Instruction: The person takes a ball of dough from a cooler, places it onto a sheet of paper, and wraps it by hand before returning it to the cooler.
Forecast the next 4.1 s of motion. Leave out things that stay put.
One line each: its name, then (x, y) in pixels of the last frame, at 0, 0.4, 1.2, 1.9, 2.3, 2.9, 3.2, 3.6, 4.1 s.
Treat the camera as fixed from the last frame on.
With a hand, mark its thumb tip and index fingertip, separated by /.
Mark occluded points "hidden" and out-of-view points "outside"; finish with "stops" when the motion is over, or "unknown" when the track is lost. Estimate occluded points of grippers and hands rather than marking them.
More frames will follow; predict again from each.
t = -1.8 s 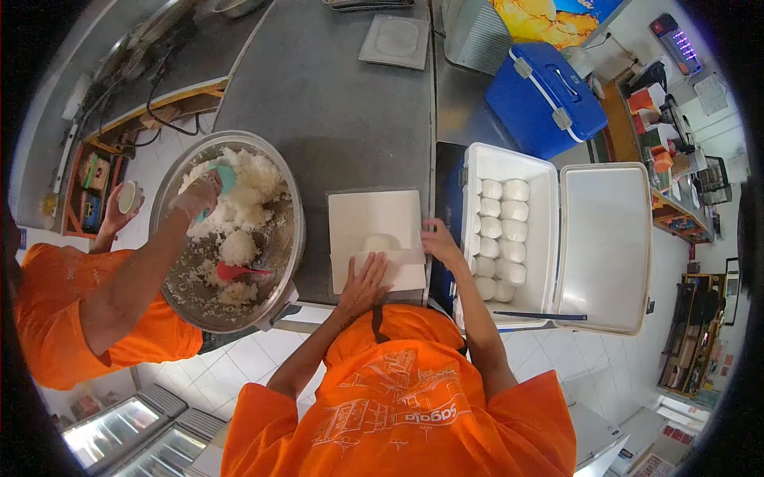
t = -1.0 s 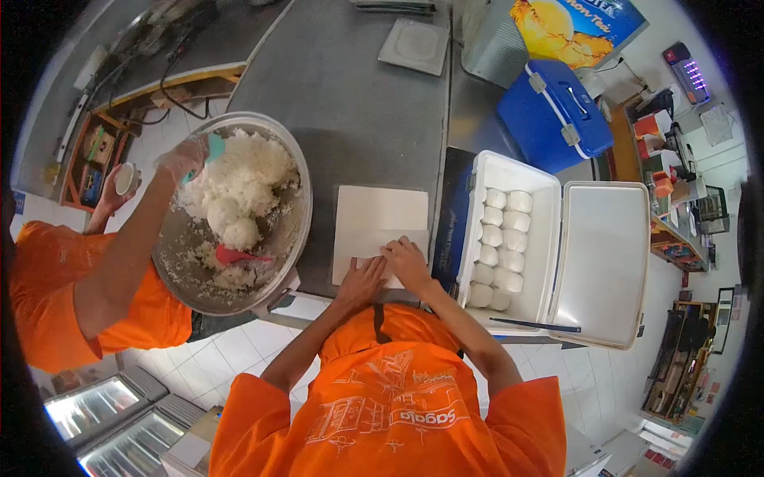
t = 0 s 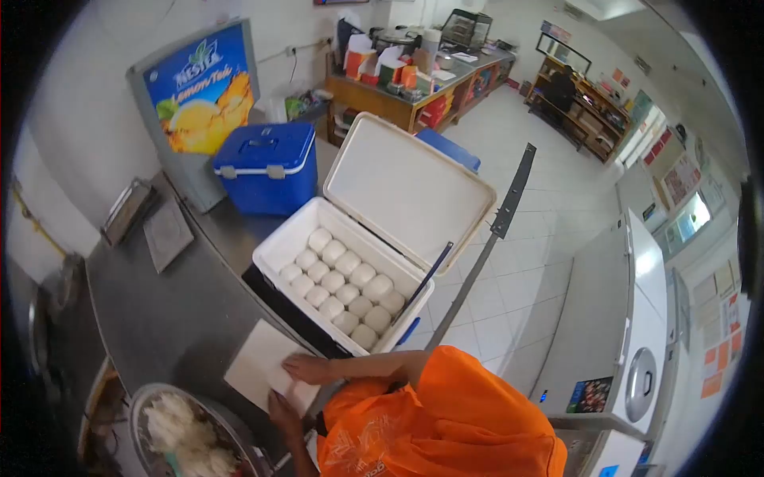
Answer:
paper-wrapped rice ball: (286, 382) (279, 378) (297, 380) (380, 302) (396, 303) stops
left hand: (282, 396)/(270, 389) (273, 393)/(264, 383) (290, 392)/(282, 376) (386, 303)/(362, 298) (394, 299)/(377, 310) (311, 411)/(298, 402) (305, 411)/(298, 406) stops
right hand: (298, 377)/(283, 367) (288, 369)/(285, 366) (302, 395)/(296, 380) (395, 307)/(387, 309) (402, 342)/(398, 343) (365, 368)/(366, 368) (322, 396)/(318, 390) (317, 387)/(315, 385) (314, 382)/(311, 378)

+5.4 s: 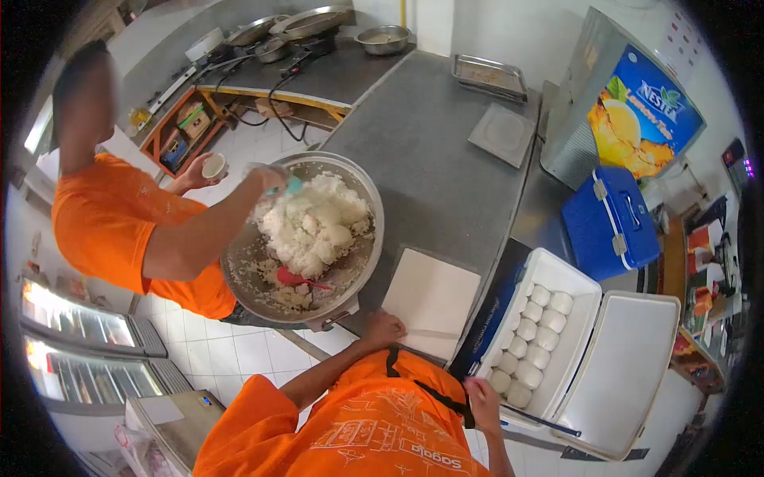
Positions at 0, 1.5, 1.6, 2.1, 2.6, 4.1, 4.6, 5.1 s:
right hand: (467, 388)/(469, 378) outside outside outside outside (307, 395)/(311, 387) (315, 405)/(319, 397) (301, 405)/(306, 396)

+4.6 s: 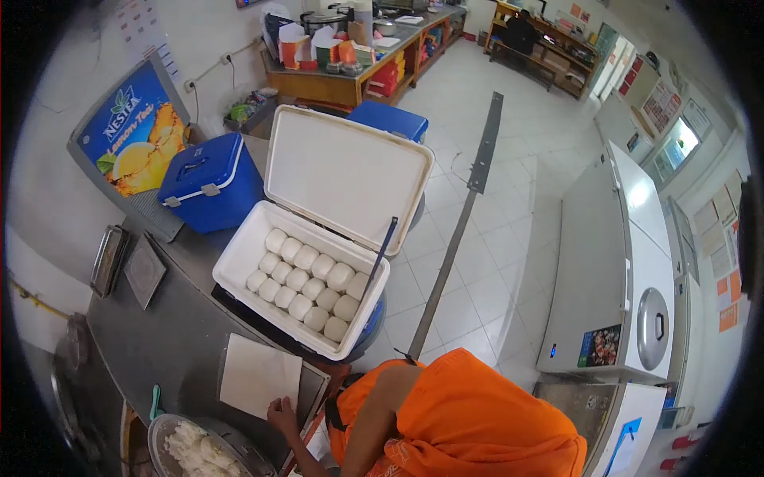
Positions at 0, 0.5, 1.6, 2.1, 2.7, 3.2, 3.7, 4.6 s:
left hand: (284, 399)/(280, 401) (285, 399)/(280, 401) (285, 413)/(284, 414) stops
right hand: outside outside (309, 403)/(308, 394) (299, 385)/(283, 376) (289, 367)/(268, 354) (289, 373)/(281, 370) (295, 374)/(282, 371) (302, 379)/(289, 373)

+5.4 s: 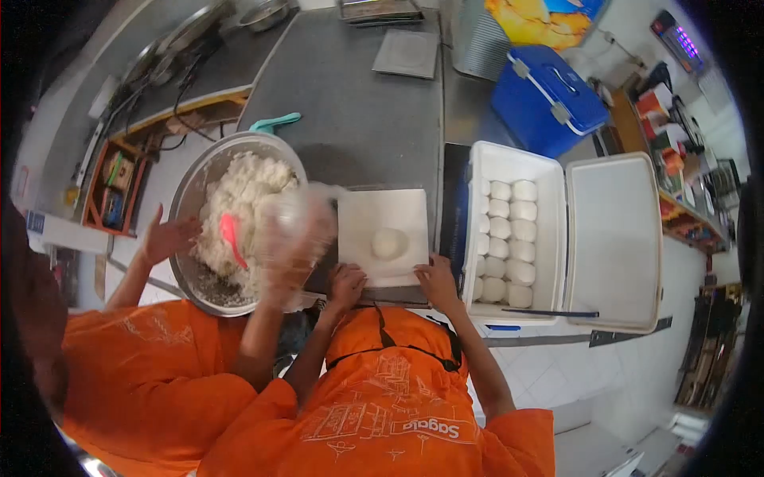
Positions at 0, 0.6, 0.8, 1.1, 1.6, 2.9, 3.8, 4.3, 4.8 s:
paper-wrapped rice ball: (388, 243) (388, 243) (391, 241) (385, 242) (388, 252) (385, 247) (387, 248) (443, 247) (479, 266)
left hand: (365, 277)/(363, 273) (389, 280)/(389, 257) (393, 282)/(392, 255) (395, 281)/(395, 254) (393, 276)/(388, 253) (377, 256)/(376, 243) (382, 240)/(384, 234) (433, 230)/(438, 227) (476, 242)/(480, 237)
right hand: (419, 270)/(420, 268) (431, 245)/(437, 240) (419, 218)/(424, 205) (400, 205)/(396, 196) (392, 253)/(383, 243) (402, 244)/(400, 241) (406, 251)/(400, 241) (464, 246)/(447, 238) (485, 258)/(480, 248)

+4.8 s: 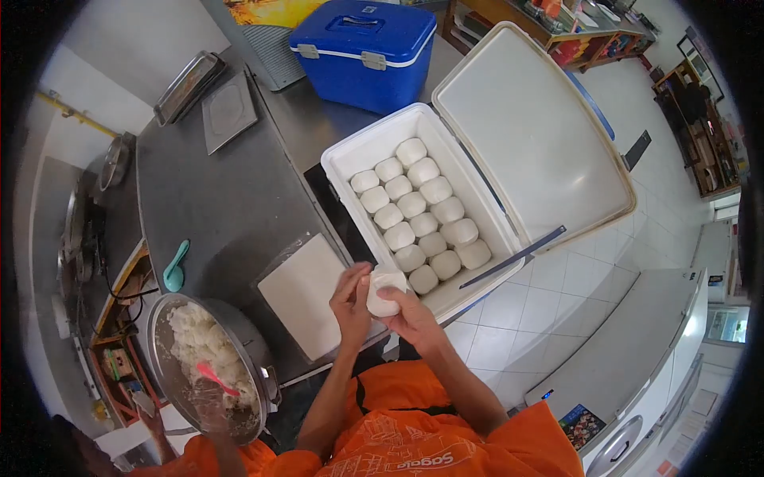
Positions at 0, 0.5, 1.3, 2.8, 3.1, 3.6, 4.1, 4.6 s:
paper-wrapped rice ball: (386, 293) (398, 225) (386, 182) stops
left hand: (365, 277)/(366, 267) (348, 300)/(342, 291) (328, 348)/(323, 344) (324, 352)/(323, 350) (323, 350)/(315, 348) (320, 347)/(309, 351) (324, 348)/(310, 352) (331, 350)/(327, 349)
right hand: (382, 289)/(376, 275) (401, 212)/(401, 213) (391, 189)/(399, 180) (346, 334)/(330, 321) (335, 327)/(324, 307) (320, 312)/(322, 297) (320, 317)/(322, 301) (339, 341)/(320, 322)

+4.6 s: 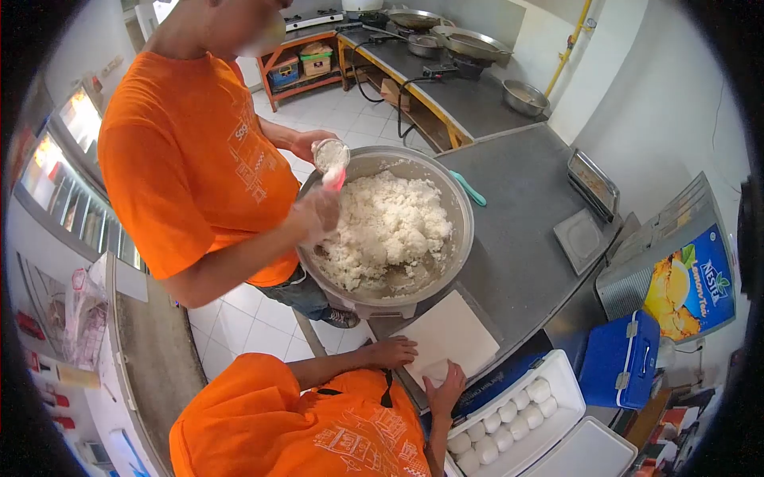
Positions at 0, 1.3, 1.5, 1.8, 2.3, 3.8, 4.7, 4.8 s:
white wrapping paper sheet: (445, 340) (448, 344) (450, 344) (451, 342) (444, 345) (443, 344) (443, 354) (443, 355)
left hand: (407, 364)/(407, 359) (415, 354)/(421, 346) (414, 354)/(419, 347) (414, 354)/(415, 352) (404, 357)/(406, 354) (429, 370)/(448, 354) (429, 354)/(446, 347) (430, 353)/(448, 344)
right hand: (427, 378)/(448, 364) (445, 377)/(449, 376) (440, 379)/(445, 378) (445, 381)/(445, 381) (438, 393)/(441, 388) (479, 360)/(490, 358) (445, 358)/(453, 349) (439, 358)/(450, 348)

